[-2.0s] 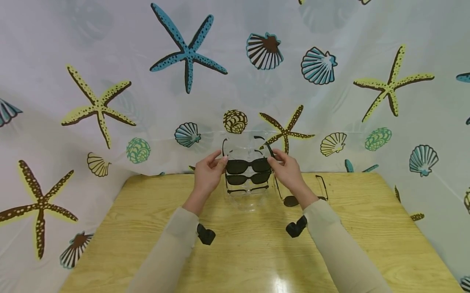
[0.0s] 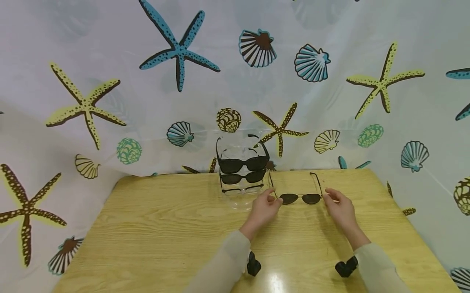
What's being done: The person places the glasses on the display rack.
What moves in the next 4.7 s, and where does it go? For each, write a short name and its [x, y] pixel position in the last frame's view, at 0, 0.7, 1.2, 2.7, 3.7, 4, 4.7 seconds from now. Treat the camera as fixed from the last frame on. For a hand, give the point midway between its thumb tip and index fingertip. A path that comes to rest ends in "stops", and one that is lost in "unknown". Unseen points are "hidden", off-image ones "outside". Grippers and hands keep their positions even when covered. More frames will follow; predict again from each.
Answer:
thin metal-framed aviator sunglasses: [300, 198] [301, 197] [300, 197] [307, 198] [305, 184] [303, 178] [283, 164]
left hand: [262, 188] [264, 188] [264, 188] [268, 186] [263, 174] [260, 168] [241, 157]
right hand: [303, 186] [301, 188] [299, 188] [309, 185] [308, 172] [306, 166] [289, 152]

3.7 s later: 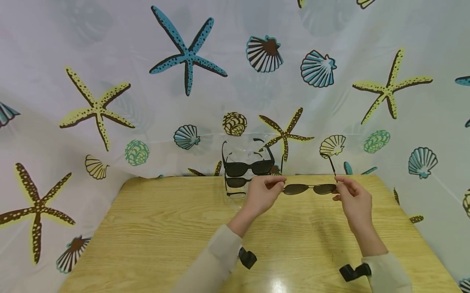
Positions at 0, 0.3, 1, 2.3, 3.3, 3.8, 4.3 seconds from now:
thin metal-framed aviator sunglasses: [311, 188] [309, 181] [288, 167] [250, 154] stops
left hand: [269, 177] [265, 171] [247, 160] [212, 149] stops
right hand: [313, 176] [311, 170] [294, 156] [259, 145] stops

